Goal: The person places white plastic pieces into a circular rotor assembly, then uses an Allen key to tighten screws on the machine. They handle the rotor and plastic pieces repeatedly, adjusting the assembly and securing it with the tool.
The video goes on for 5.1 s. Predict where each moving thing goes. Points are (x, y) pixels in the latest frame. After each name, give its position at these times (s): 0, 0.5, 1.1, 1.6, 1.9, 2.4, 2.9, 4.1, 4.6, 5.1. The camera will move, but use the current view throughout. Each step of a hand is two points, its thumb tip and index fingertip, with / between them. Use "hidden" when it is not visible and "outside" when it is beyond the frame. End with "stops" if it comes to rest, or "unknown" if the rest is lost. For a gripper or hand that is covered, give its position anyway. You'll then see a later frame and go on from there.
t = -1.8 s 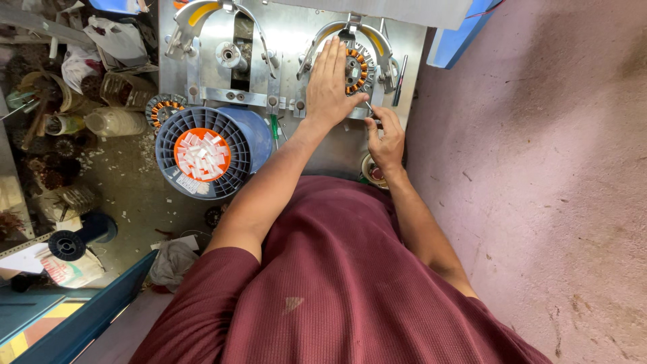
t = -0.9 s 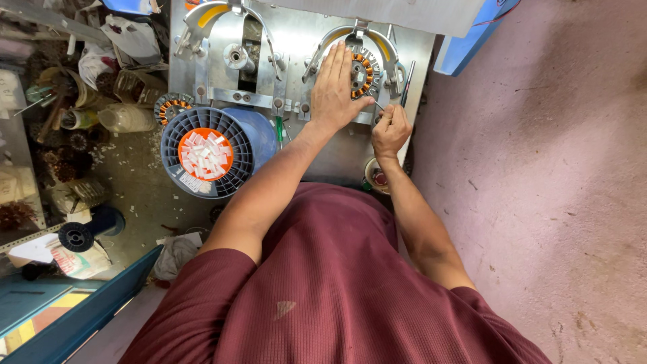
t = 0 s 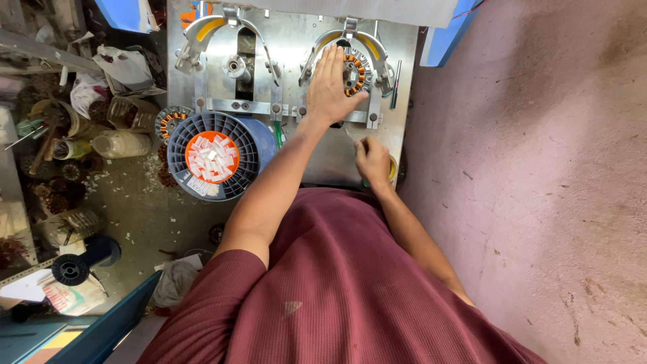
metal Allen key: (350, 136) (336, 152) (351, 142) stops
yellow tape roll: (387, 168) (387, 168) (384, 167) (402, 155) (400, 137) stops
circular rotor with copper coils: (350, 74) (350, 74) (350, 74) (350, 74) (350, 74) (350, 74) (350, 74) (360, 61) stops
left hand: (359, 92)/(337, 47) (340, 22)/(339, 27) (341, 109)/(342, 109) (341, 129)/(340, 130) (342, 133)/(341, 134) (358, 156)/(357, 156) (358, 158)/(357, 158) (368, 89)/(331, 47) stops
right hand: (357, 141)/(361, 145) (350, 154)/(356, 154) (375, 176)/(382, 154) (392, 158)/(405, 141) (390, 148)/(403, 132) (385, 176)/(392, 164) (386, 171)/(398, 167) (348, 80)/(359, 72) (347, 74)/(358, 65) (345, 72)/(358, 63)

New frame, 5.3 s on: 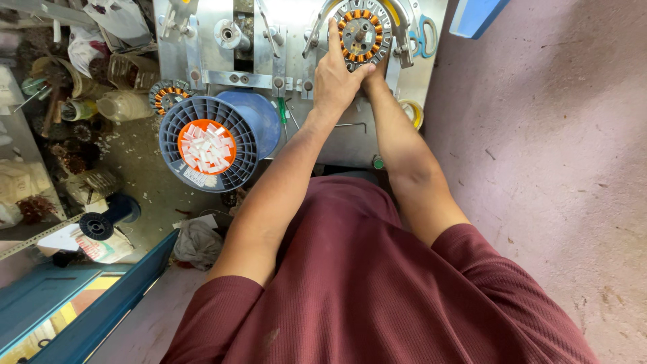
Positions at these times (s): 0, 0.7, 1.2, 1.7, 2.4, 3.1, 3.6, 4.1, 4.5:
left hand: (371, 66)/(327, 17) (368, 74)/(336, 23) (369, 71)/(332, 23) (367, 63)/(336, 34) (346, 73)/(320, 54) (333, 113)/(340, 120) (339, 116)/(341, 120) (348, 115)/(349, 121) (333, 102)/(326, 95)
right hand: (350, 41)/(368, 29) (351, 49)/(372, 31) (347, 51)/(362, 37) (348, 46)/(357, 35) (362, 132)/(367, 116) (379, 163)/(392, 150) (388, 156)/(399, 152) (386, 155)/(392, 153) (354, 134)/(355, 127)

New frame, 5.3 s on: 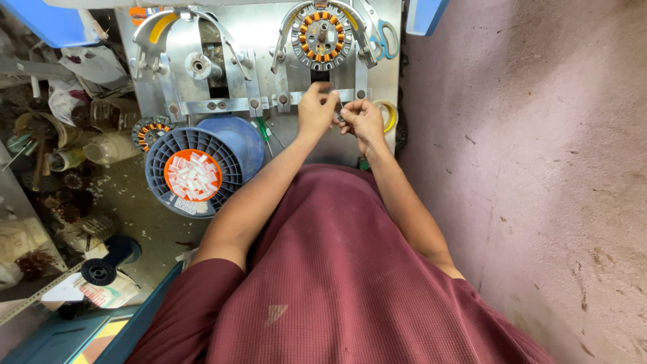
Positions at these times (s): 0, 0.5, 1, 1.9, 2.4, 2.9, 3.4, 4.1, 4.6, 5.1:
metal Allen key: (340, 109) (340, 95) (329, 93) (330, 92) (333, 93) (326, 91) (335, 94) (327, 94) (323, 91) (326, 106)
left hand: (335, 92)/(329, 85) (327, 70)/(327, 67) (323, 66)/(325, 62) stops
right hand: (343, 109)/(347, 108) (343, 99)/(348, 89) (333, 101)/(335, 95) (331, 100)/(334, 95) (343, 93)/(336, 97) (335, 98)/(336, 97) (338, 95)/(333, 100) (338, 94)/(335, 100) (328, 94)/(334, 99) (325, 96)/(334, 100)

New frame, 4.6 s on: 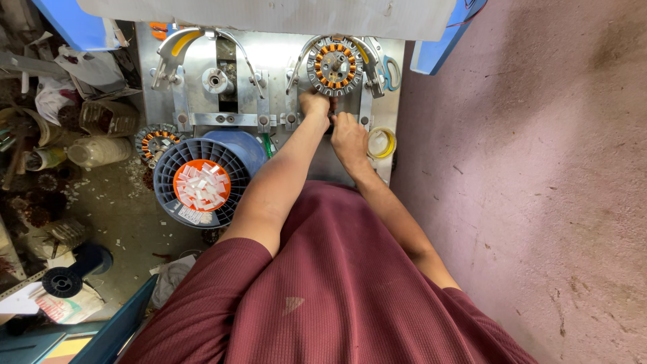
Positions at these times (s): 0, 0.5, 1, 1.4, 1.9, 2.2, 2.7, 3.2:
metal Allen key: (334, 115) (335, 129) (336, 142) (337, 152) (354, 177) stops
left hand: (327, 88)/(330, 90) (328, 89)/(330, 89) (329, 90)/(331, 91) (333, 108)/(331, 110) (343, 159)/(347, 166) (343, 169)/(349, 178) (348, 174)/(347, 178) (354, 176)/(352, 179)
right hand: (334, 118)/(339, 123) (331, 119)/(339, 123) (333, 119)/(338, 124) (342, 157)/(346, 157) (368, 195)/(372, 181) (380, 190)/(390, 185) (398, 198)/(403, 190) (394, 199)/(397, 188)

